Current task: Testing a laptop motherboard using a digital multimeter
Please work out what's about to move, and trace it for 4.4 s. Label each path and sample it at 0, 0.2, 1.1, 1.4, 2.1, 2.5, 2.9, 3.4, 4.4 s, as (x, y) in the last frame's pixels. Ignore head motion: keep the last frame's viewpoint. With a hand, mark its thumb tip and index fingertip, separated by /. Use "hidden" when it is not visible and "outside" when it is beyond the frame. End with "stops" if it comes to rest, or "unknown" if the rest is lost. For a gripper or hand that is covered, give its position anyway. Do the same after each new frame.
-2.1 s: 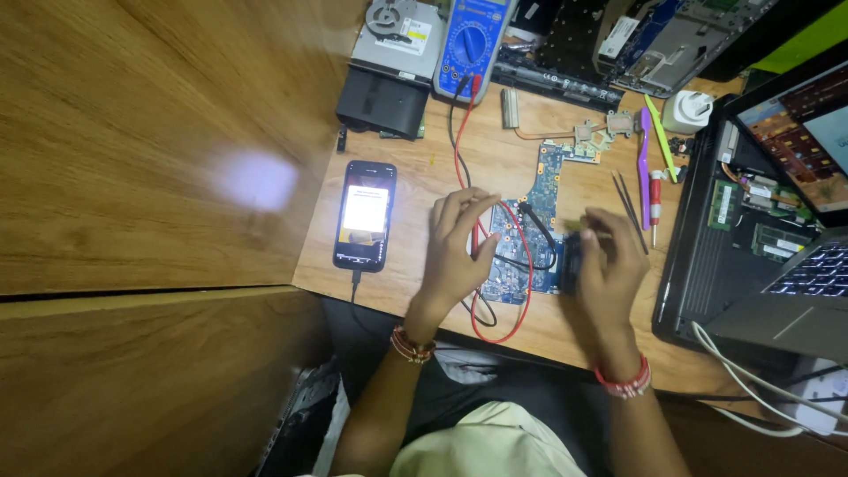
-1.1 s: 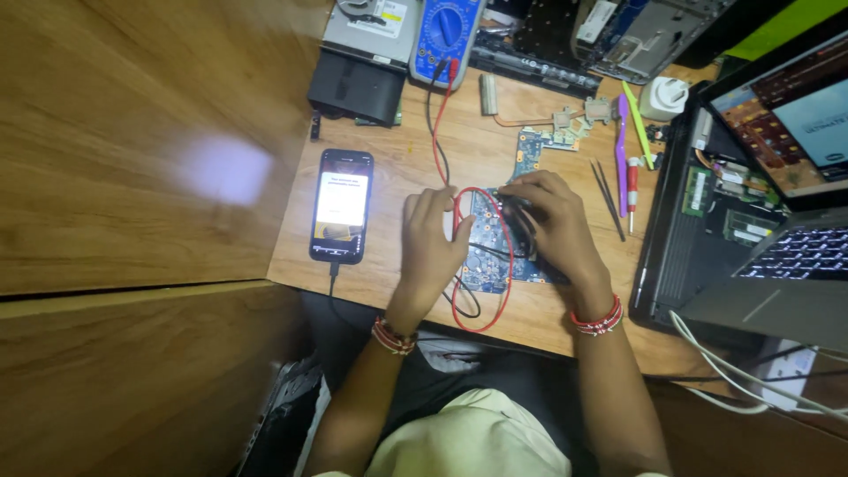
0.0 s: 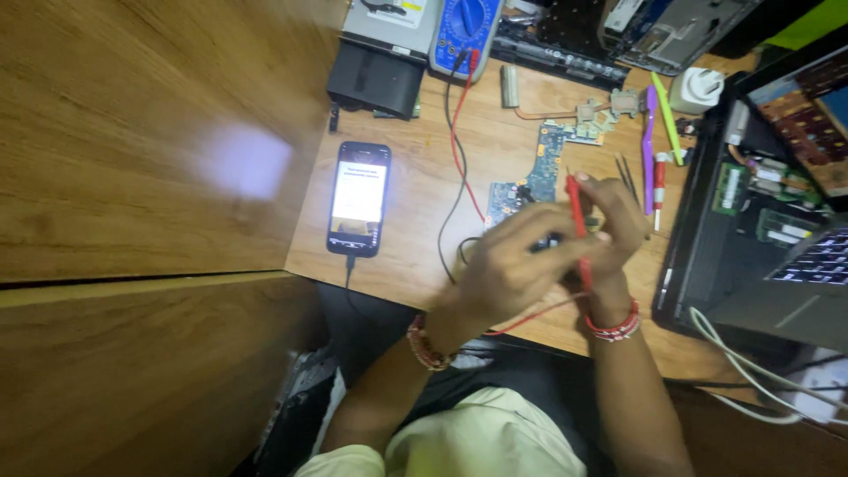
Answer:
red multimeter probe with lead: (579, 223) (602, 235) (579, 172) (584, 168) (598, 166) (604, 163) (604, 163) (588, 174) (578, 177)
black multimeter probe with lead: (526, 202) (525, 200) (531, 212) (534, 216) (546, 223) (534, 222) (524, 219) stops
left hand: (583, 252)/(603, 242) (599, 266)/(613, 265) (510, 195)/(547, 186) (509, 202)/(537, 189) (525, 221)/(539, 200) (514, 216)/(528, 202) (506, 216)/(524, 199) (504, 219)/(524, 197) (500, 211)/(527, 192)
right hand: (560, 240)/(580, 185) (584, 273)/(597, 187) (557, 172)/(566, 165) (569, 159)/(576, 151) (576, 155)/(583, 147) (580, 154)/(589, 147) (574, 151)/(585, 144) (560, 166)/(565, 162) (555, 164)/(559, 165)

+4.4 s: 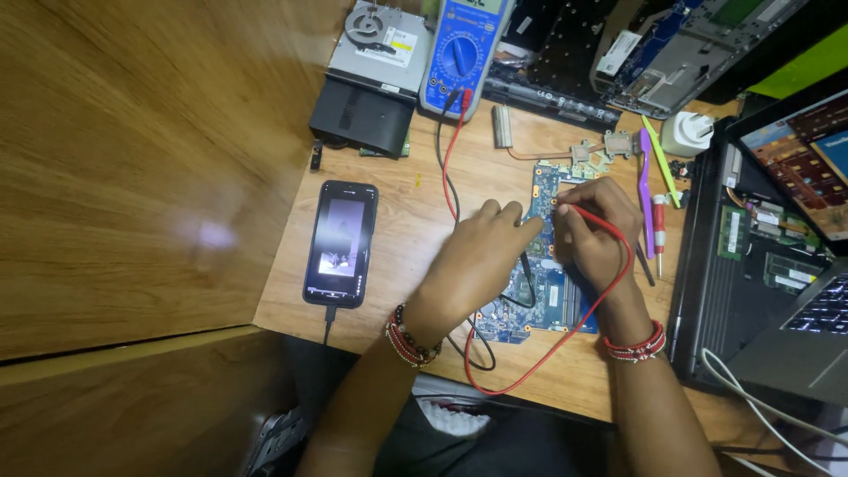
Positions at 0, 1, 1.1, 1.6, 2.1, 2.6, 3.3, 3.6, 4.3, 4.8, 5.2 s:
red multimeter probe with lead: (588, 216) (590, 215) (592, 215) (591, 213) (592, 213) (593, 210) (596, 209) (596, 210) (606, 212) (644, 185) (650, 186)
black multimeter probe with lead: (525, 262) (527, 263) (528, 262) (527, 262) (527, 263) (522, 262) (537, 252) (535, 253) (544, 263) stops
left hand: (502, 253)/(531, 232) (497, 249)/(530, 232) (499, 250)/(532, 233) (494, 247)/(530, 232) (496, 247)/(531, 233) (504, 257)/(527, 237) (513, 265)/(531, 223) (513, 270)/(528, 218) (513, 275)/(545, 228) (520, 274)/(551, 232) (522, 272)/(552, 233)
right hand: (558, 203)/(563, 203) (561, 203)/(567, 203) (561, 203)/(566, 203) (560, 200)/(569, 202) (559, 201)/(569, 202) (561, 198)/(570, 199) (566, 198)/(573, 199) (564, 198)/(572, 198) (570, 198)/(580, 199) (617, 179)/(604, 181) (628, 176)/(616, 176)

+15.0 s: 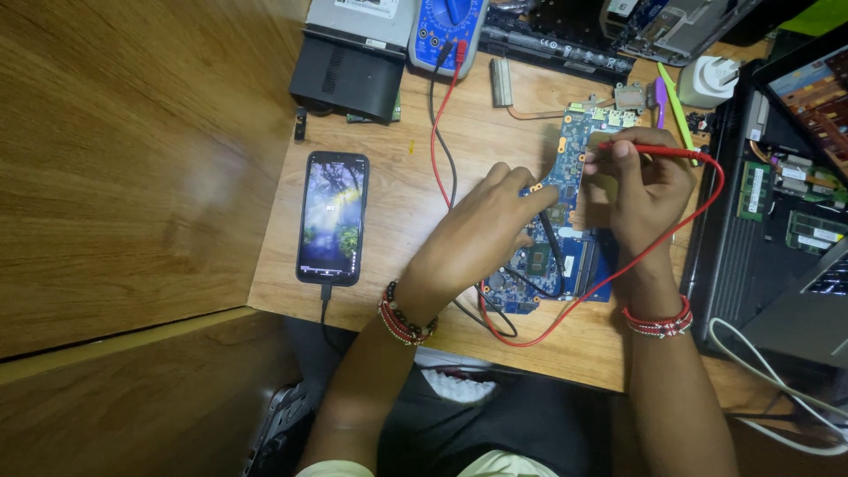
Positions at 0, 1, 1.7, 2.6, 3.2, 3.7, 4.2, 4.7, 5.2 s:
blue laptop motherboard: (555, 229) (555, 231) (557, 232) (555, 230) (556, 229) (554, 228) (558, 209) (560, 134) (562, 133)
red multimeter probe with lead: (649, 150) (648, 151) (650, 152) (649, 151) (647, 151) (656, 146) (672, 143) (705, 153) (697, 149)
black multimeter probe with lead: (549, 232) (548, 233) (547, 235) (548, 234) (549, 232) (539, 227) (549, 200) (543, 153) (490, 215)
left hand: (523, 240)/(551, 201) (523, 241)/(553, 202) (521, 245)/(552, 203) (522, 242)/(551, 202) (521, 239)/(544, 207) (521, 210)/(545, 200) (532, 183)/(553, 169) (533, 168)/(533, 142) (517, 163)/(507, 166)
right hand: (620, 138)/(613, 139) (619, 140)/(612, 142) (611, 142)/(606, 145) (618, 140)/(611, 140) (617, 140)/(611, 145) (628, 135)/(618, 135) (652, 134)/(639, 120) (689, 135)/(681, 108) (648, 145)/(667, 128)

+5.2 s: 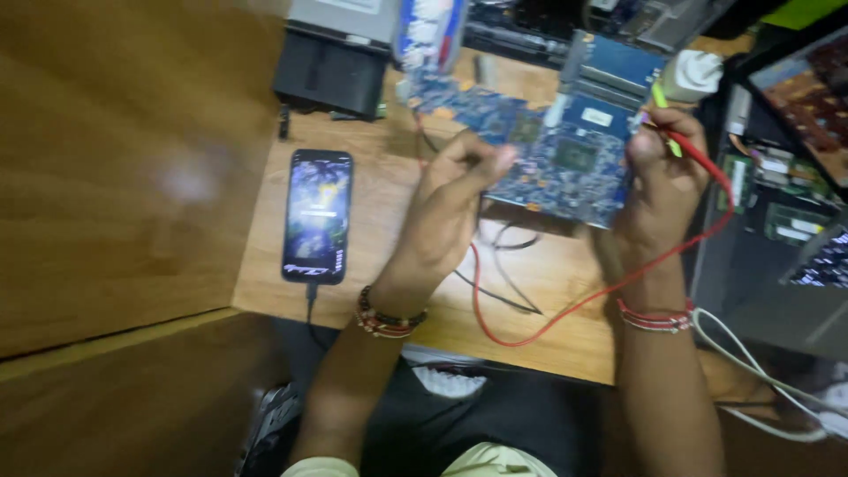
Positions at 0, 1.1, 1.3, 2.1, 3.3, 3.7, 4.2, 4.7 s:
blue laptop motherboard: (550, 129) (527, 120) (514, 115) (517, 109) stops
red multimeter probe with lead: (684, 143) (672, 201) (612, 204) (569, 205) (560, 208) (566, 204) stops
left hand: (505, 159)/(494, 162) (492, 178)/(474, 135) (484, 169)/(466, 138) (491, 173)/(479, 150) (497, 173)/(482, 161) stops
right hand: (636, 140)/(654, 123) (644, 156)/(660, 134) (576, 183)/(593, 181) (537, 187)/(551, 187) stops

